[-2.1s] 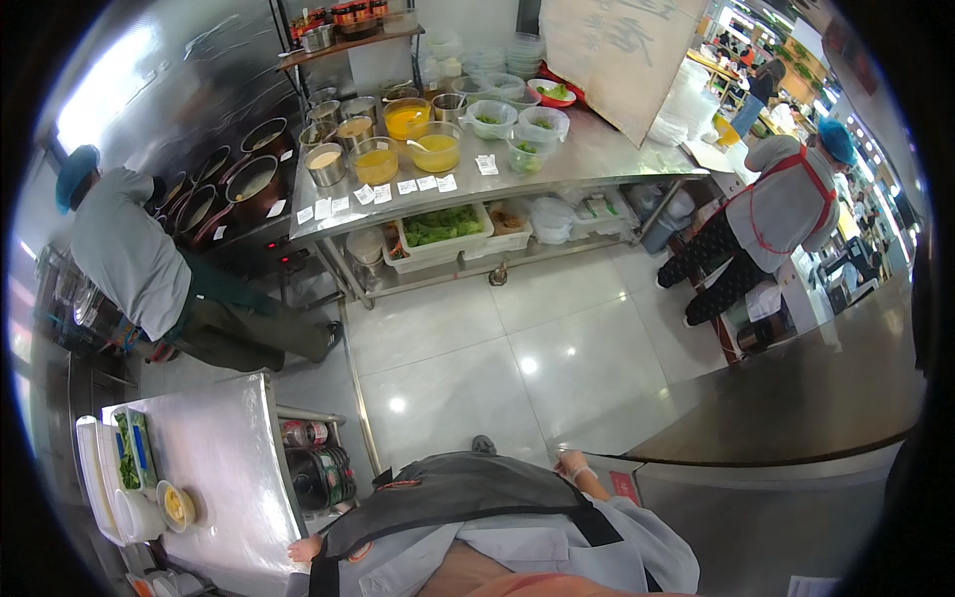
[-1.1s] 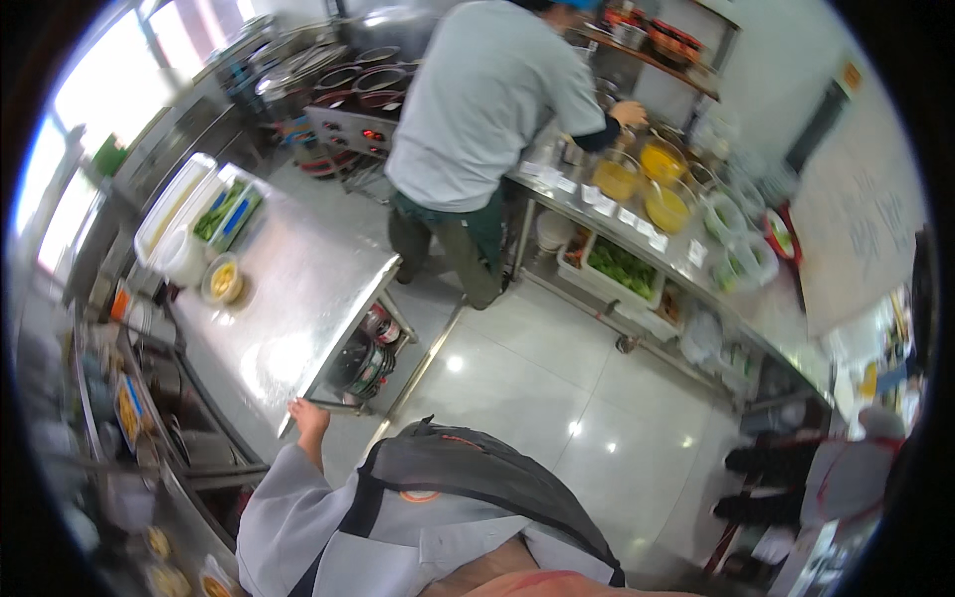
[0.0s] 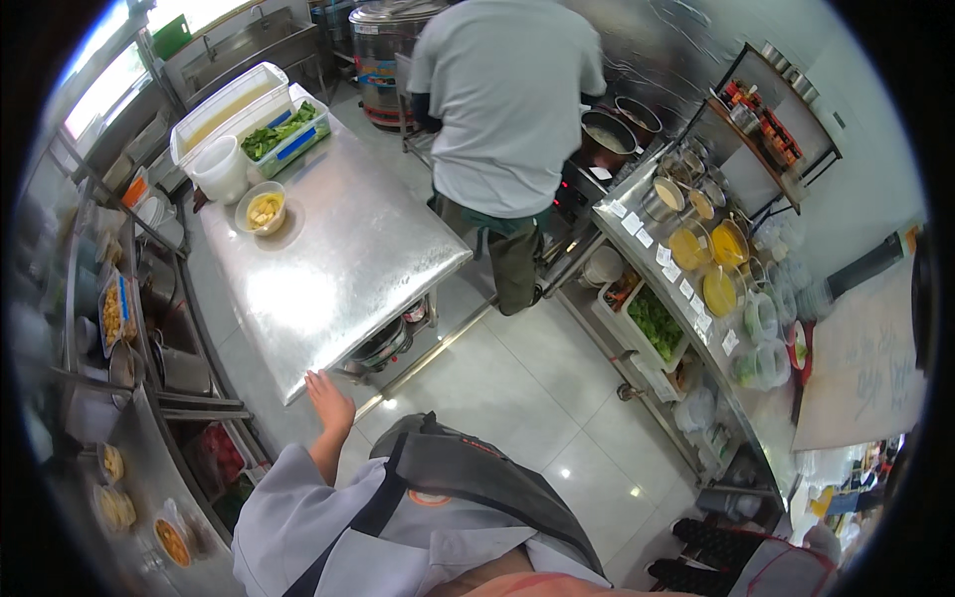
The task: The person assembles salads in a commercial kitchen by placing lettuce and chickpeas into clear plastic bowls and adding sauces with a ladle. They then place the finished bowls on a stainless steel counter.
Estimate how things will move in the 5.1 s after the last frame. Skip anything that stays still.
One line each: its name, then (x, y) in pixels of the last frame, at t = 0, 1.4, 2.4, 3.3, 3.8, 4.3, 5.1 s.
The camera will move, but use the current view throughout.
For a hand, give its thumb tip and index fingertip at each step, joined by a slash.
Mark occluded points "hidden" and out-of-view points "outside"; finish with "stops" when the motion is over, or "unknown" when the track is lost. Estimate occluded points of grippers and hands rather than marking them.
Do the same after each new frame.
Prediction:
left hand: (342, 398)/(319, 371) (334, 398)/(315, 365) (313, 375)/(304, 352) (320, 369)/(307, 341) (318, 365)/(308, 337) (318, 364)/(308, 336) (319, 357)/(309, 332)
right hand: (540, 514)/(543, 517) (510, 530)/(508, 532) (502, 531)/(504, 531) (452, 539)/(454, 538) (420, 546)/(418, 542) (406, 552)/(404, 547) (401, 550)/(398, 546)

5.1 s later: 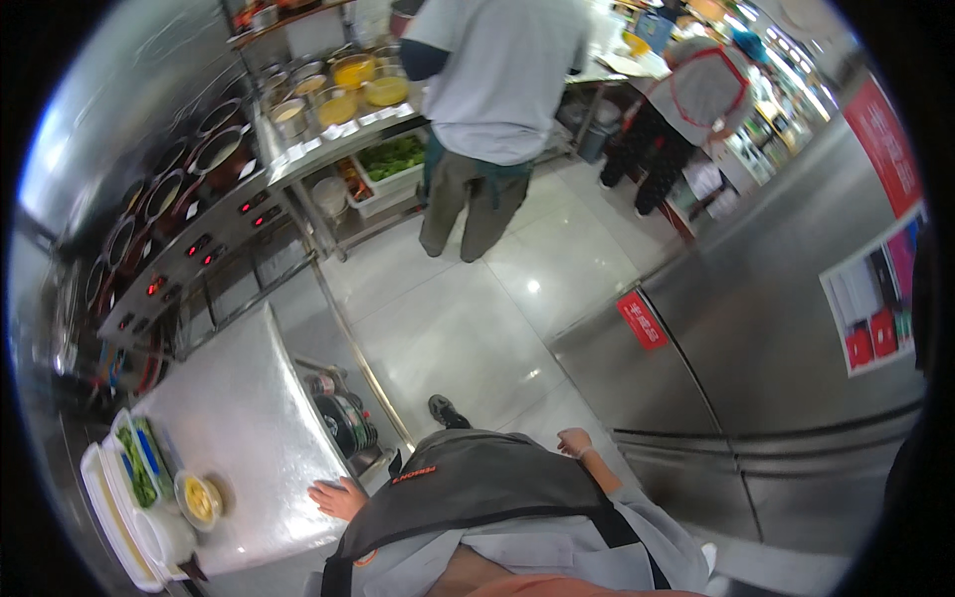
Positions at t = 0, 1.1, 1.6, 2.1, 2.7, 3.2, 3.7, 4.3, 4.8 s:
left hand: (338, 478)/(312, 482) (329, 457)/(309, 455) (340, 436)/(324, 432) (392, 340)/(381, 340) (458, 278)/(452, 288) (517, 344)/(516, 352) (438, 445)/(408, 457) (372, 485)/(335, 500) (366, 488)/(327, 503)
right hand: (558, 435)/(555, 438) (542, 455)/(536, 462) (540, 427)/(535, 435) (638, 95)/(630, 97) (595, 1)/(588, 1) (596, 185)/(598, 194) (586, 251)/(585, 257) (558, 321)/(561, 324) (577, 345)/(575, 348)

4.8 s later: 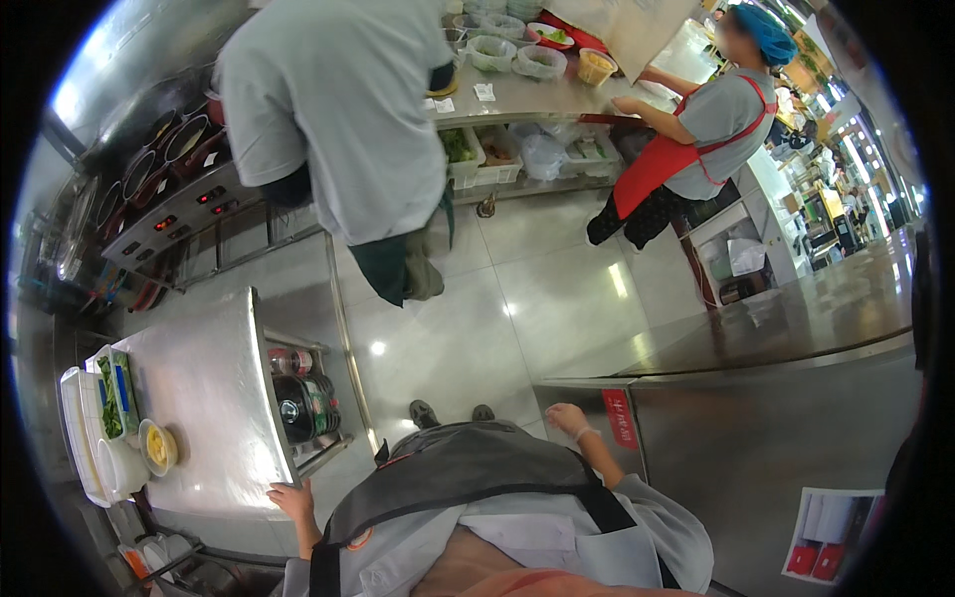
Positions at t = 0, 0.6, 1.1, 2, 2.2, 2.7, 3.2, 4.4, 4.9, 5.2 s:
left hand: (307, 482)/(269, 484) (318, 488)/(283, 484) (315, 490)/(286, 487) (315, 492)/(288, 489) (317, 492)/(288, 489) (316, 495)/(291, 491) (296, 466)/(273, 451) (313, 448)/(295, 421) (326, 428)/(309, 407) (330, 440)/(313, 412)
right hand: (550, 413)/(548, 414) (559, 406)/(559, 407) (561, 403)/(558, 405) (556, 409)/(553, 411) (556, 410)/(553, 412) (553, 421)/(558, 420) (549, 392)/(545, 392) (557, 294)/(553, 297) (540, 338)/(535, 340) (550, 337)/(544, 338)

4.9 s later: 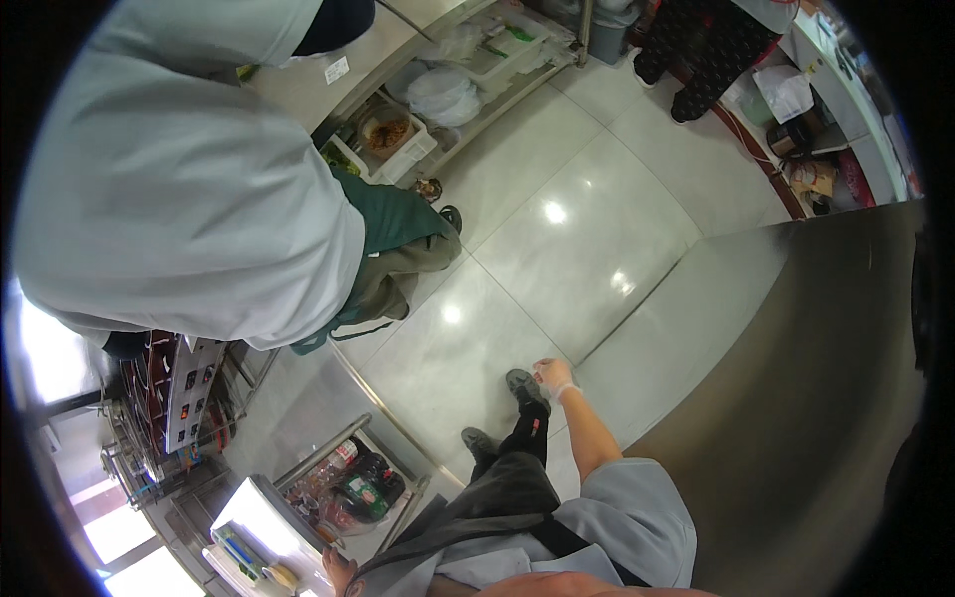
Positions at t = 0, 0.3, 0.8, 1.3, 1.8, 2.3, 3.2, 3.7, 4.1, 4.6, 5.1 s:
left hand: (356, 557)/(338, 545) (363, 564)/(342, 549) (394, 573)/(372, 563) (395, 561)/(375, 554) (406, 563)/(382, 556) (333, 558)/(316, 560) (333, 556)/(321, 558) (340, 560)/(326, 561) (392, 587)/(368, 589) (395, 590)/(371, 590) outside
right hand: (538, 366)/(533, 367) (550, 360)/(544, 361) (543, 365)/(540, 371) (537, 378)/(537, 385) (542, 372)/(541, 381) (521, 405)/(526, 406) (509, 491)/(511, 488) (545, 485)/(545, 482) (558, 511)/(562, 507) (558, 529)/(565, 525) (531, 525)/(538, 524)

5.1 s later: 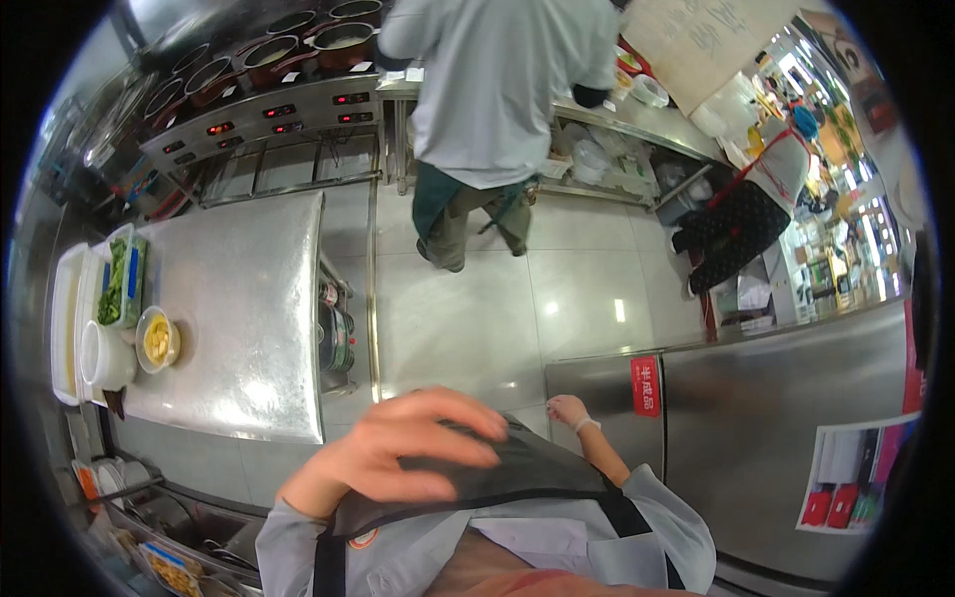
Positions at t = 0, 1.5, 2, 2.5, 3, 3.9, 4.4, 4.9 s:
left hand: (453, 488)/(482, 455) (643, 354)/(638, 360) (449, 364)/(461, 367) (511, 323)/(518, 330) (554, 256)/(558, 266) (481, 289)/(474, 292) (485, 350)/(477, 352) (490, 347)/(482, 346)
right hand: (550, 402)/(548, 409) (579, 390)/(576, 394) (573, 349)/(569, 355) (564, 347)/(562, 350) (575, 348)/(571, 353) (594, 332)/(591, 339) (584, 350)/(580, 356) (580, 358)/(577, 362)

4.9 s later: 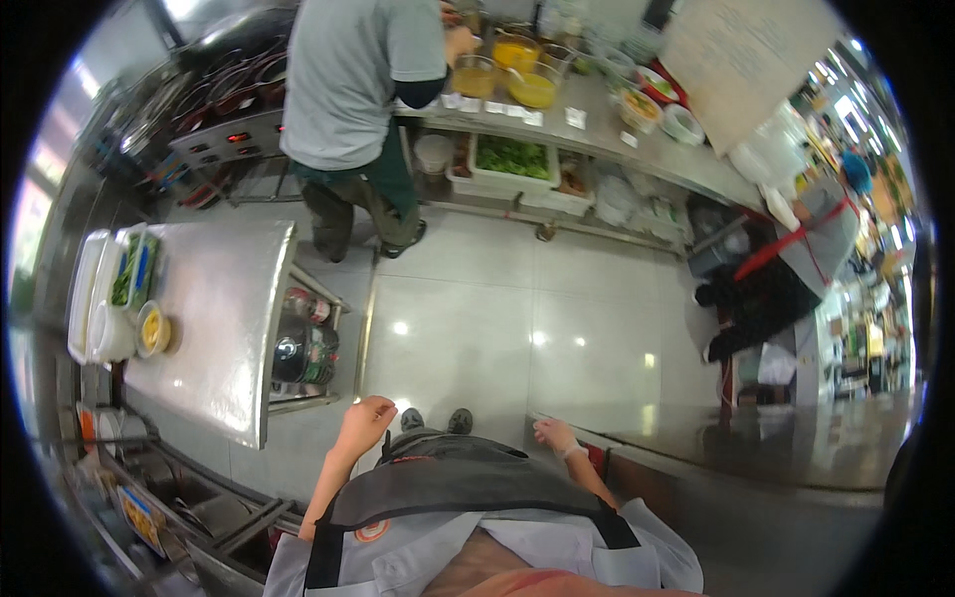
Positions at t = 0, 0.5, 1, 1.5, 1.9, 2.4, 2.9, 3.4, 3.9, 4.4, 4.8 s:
small white order ticket: (628, 139) (628, 139) (628, 139) (627, 141) (624, 142) (624, 135) (640, 153) (666, 173) (693, 185) stops
left hand: (394, 411)/(391, 407) (475, 357)/(474, 349) (572, 205)/(571, 200) (619, 147)/(609, 143) (615, 149)/(610, 148) (618, 143)/(618, 146) (632, 161)/(633, 163) (659, 179)/(658, 182) (687, 191)/(686, 194) stops
right hand: (535, 426)/(534, 429) (550, 387)/(544, 390) (633, 242)/(626, 246) (664, 144)/(660, 148) (659, 122)/(656, 128) (651, 128)/(649, 134) (669, 146)/(666, 150) (693, 165)/(690, 167) (709, 170)/(706, 174) stops

